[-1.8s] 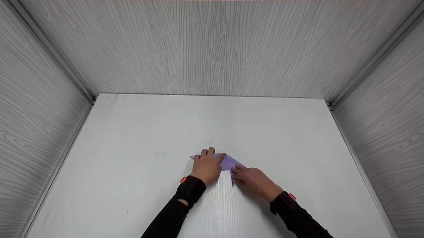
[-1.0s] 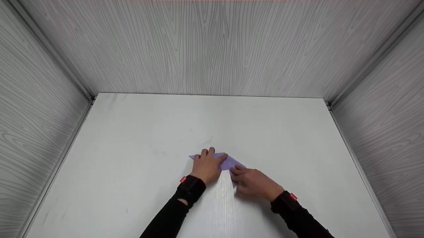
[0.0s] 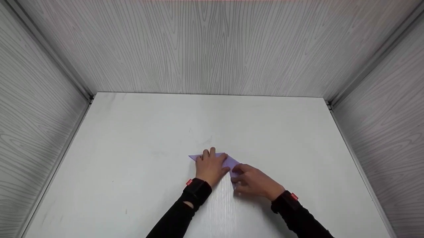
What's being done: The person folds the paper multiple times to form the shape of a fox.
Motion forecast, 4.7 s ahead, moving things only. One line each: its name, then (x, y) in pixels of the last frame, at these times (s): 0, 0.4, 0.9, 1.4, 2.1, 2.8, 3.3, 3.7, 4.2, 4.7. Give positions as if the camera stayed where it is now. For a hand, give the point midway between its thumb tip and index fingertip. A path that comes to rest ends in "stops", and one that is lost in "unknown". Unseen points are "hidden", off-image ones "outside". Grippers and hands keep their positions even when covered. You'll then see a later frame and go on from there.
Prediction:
right hand: (232, 181) (233, 157) (229, 152) (228, 153) (240, 162) (248, 168) (238, 158) (236, 159) stops

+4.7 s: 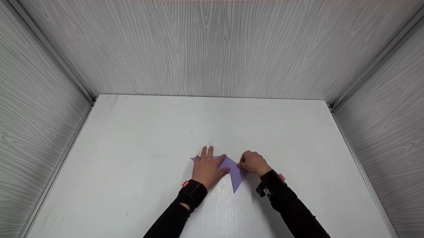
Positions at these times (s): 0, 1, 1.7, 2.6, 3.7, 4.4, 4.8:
left hand: (224, 159) (226, 162) (225, 161) (226, 161) (206, 157) (203, 159) (201, 158)
right hand: (237, 163) (231, 155) (243, 166) (237, 161) (228, 161) stops

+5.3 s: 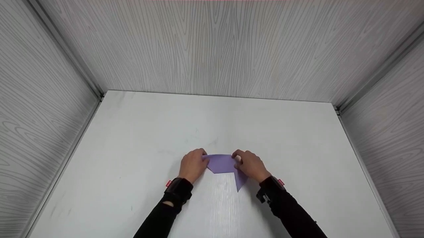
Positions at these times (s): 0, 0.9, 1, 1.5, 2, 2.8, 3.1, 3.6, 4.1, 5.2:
purple origami paper: (225, 164) (232, 167) (232, 168) (233, 169) (234, 171) stops
left hand: (205, 155) (224, 165) (225, 166) (226, 170) (226, 172) (226, 179) (226, 179) (225, 180) (226, 180) (222, 153)

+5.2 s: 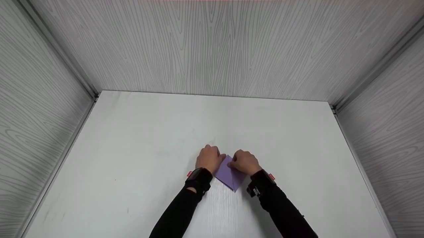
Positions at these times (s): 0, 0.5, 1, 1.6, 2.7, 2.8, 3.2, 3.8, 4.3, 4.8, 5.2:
left hand: (219, 154) (220, 153) (219, 156) (211, 163) (206, 167) stops
right hand: (229, 162) (228, 161) (228, 162) (228, 162) (224, 160) (222, 161) (217, 162) (221, 157) (224, 155) (225, 152) (231, 150)

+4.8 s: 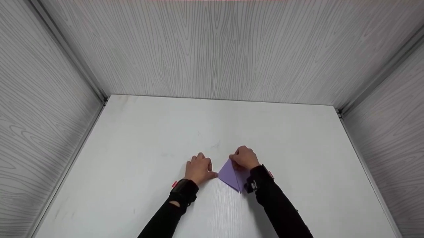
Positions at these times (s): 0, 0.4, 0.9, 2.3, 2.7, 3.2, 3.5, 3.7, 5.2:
purple origami paper: (234, 175) (235, 175) (234, 175) (234, 150) (233, 144) (235, 143) (232, 153) (232, 155) (230, 164)
left hand: (211, 171) (210, 170) (211, 169) (207, 148) (204, 147) (203, 150) (203, 151) (203, 153) (204, 160)
right hand: (229, 155) (235, 153) (235, 163) (243, 145) (245, 140) (242, 146) (239, 155) (239, 159) (238, 170)

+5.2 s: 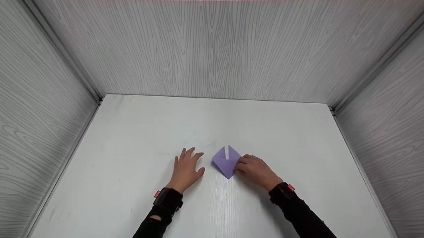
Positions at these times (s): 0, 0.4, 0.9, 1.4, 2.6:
left hand: (200, 158) (213, 162) (217, 166) (220, 167) (212, 162)

